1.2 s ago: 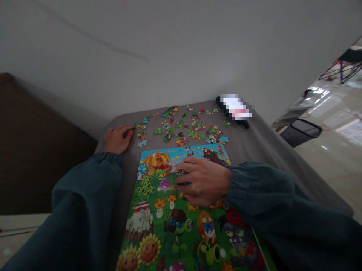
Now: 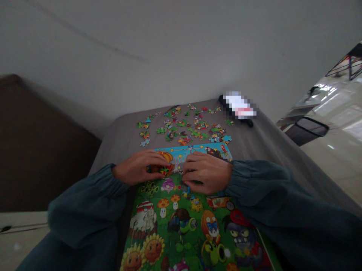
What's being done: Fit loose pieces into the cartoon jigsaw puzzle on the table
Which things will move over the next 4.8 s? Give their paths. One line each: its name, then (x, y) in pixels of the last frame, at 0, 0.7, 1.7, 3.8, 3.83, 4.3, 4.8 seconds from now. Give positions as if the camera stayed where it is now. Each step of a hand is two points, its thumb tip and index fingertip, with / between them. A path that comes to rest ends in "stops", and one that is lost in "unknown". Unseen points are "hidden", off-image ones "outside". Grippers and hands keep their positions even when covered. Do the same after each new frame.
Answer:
green and yellow puzzle piece: (143, 126) (143, 126) (143, 126) (200, 194) (201, 196) (241, 260) (240, 258)
left hand: (165, 176)/(172, 167) (168, 179)/(167, 171) (141, 137)/(140, 129) unknown
right hand: (185, 182)/(187, 183) (188, 189)/(181, 188) (186, 189)/(181, 187) (194, 155)/(193, 156) stops

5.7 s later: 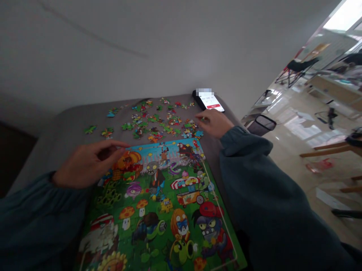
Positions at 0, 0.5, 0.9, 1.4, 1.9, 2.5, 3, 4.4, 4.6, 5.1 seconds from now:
orange pumpkin puzzle piece: (154, 138) (154, 138) (154, 138) (154, 138) (154, 138) (154, 141) (135, 168) (138, 161) (135, 161) (132, 164)
left hand: (124, 152)/(125, 150) (132, 158)/(135, 156) (134, 159)/(138, 158) (135, 160)/(138, 159) (134, 156)/(138, 155) (114, 149)/(120, 143) (133, 178)/(138, 151) stops
right hand: (199, 121)/(195, 118) (186, 129)/(184, 125) (176, 131)/(174, 125) (172, 136)/(172, 129) (158, 142)/(150, 135) (153, 141)/(155, 140) (142, 171)/(134, 169) (142, 161)/(138, 161) (140, 162)/(135, 162) (136, 171)/(132, 165)

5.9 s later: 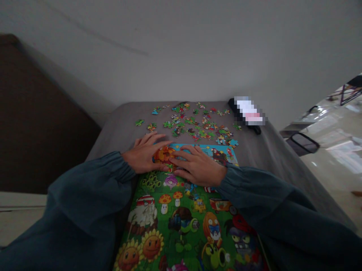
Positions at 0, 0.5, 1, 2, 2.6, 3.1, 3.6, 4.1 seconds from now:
light blue puzzle piece: (151, 133) (151, 133) (151, 133) (166, 141) (172, 145) (162, 146) hidden hidden
green and orange puzzle piece: (152, 126) (152, 126) (152, 126) (162, 134) (158, 137) stops
left hand: (169, 169)/(172, 142) (144, 131)/(149, 126) (146, 130)/(148, 122) (172, 137)/(167, 137) (160, 140)/(160, 140) (157, 139)/(159, 139) stops
right hand: (174, 174)/(169, 161) (174, 179)/(168, 161) (175, 176)/(168, 153) (184, 153)/(182, 150) (173, 148)/(169, 146) (164, 149)/(163, 147) (160, 167)/(163, 155) (157, 170)/(161, 155)

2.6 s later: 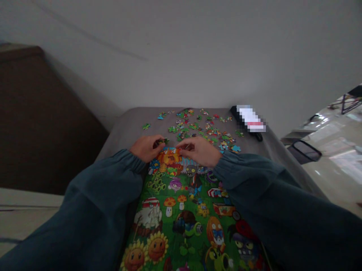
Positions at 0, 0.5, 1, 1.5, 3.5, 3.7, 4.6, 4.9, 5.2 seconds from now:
light blue puzzle piece: (178, 149) (167, 150) hidden hidden (156, 139) stops
green and orange puzzle piece: (163, 141) (162, 141) (162, 140) (163, 140) (167, 147) (167, 147) (168, 151) (165, 149) (158, 137)
gray patterned puzzle piece: hidden hidden hidden hidden hidden (184, 114) (206, 164) (202, 170) (205, 171)
left hand: (166, 145)/(165, 144) (163, 143)/(164, 143) (164, 143)/(164, 142) (163, 143)/(164, 142) (168, 147)/(167, 152) (170, 150)/(168, 157) (172, 151)/(167, 155) (171, 149)/(166, 150) (156, 133)/(153, 136)
right hand: (178, 152)/(175, 151) (169, 153)/(168, 151) (166, 170)/(169, 158) (163, 173)/(167, 158) unknown

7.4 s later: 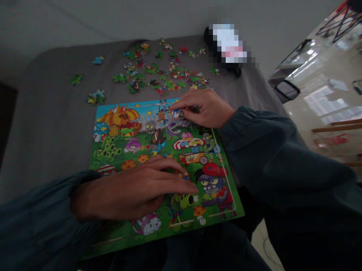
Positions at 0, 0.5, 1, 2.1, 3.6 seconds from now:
left hand: (164, 190)/(199, 192) (171, 194)/(195, 195) (181, 202)/(193, 191) (178, 206)/(185, 205) (173, 207)/(176, 192)

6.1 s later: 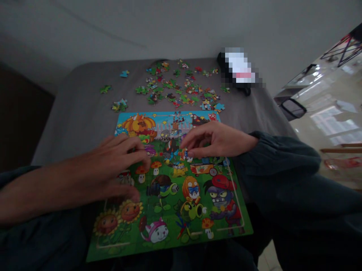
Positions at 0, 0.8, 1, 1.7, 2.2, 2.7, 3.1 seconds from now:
left hand: (142, 187)/(150, 165) (168, 184)/(183, 174) (168, 183)/(185, 171) (168, 182)/(182, 172) (166, 172)/(178, 163) (164, 164)/(173, 157) (163, 163)/(173, 157)
right hand: (189, 157)/(181, 151) (195, 195)/(185, 192) (197, 202)/(187, 189) (199, 198)/(192, 188) (191, 185)/(192, 175) (184, 174)/(181, 163) (183, 175)/(186, 164)

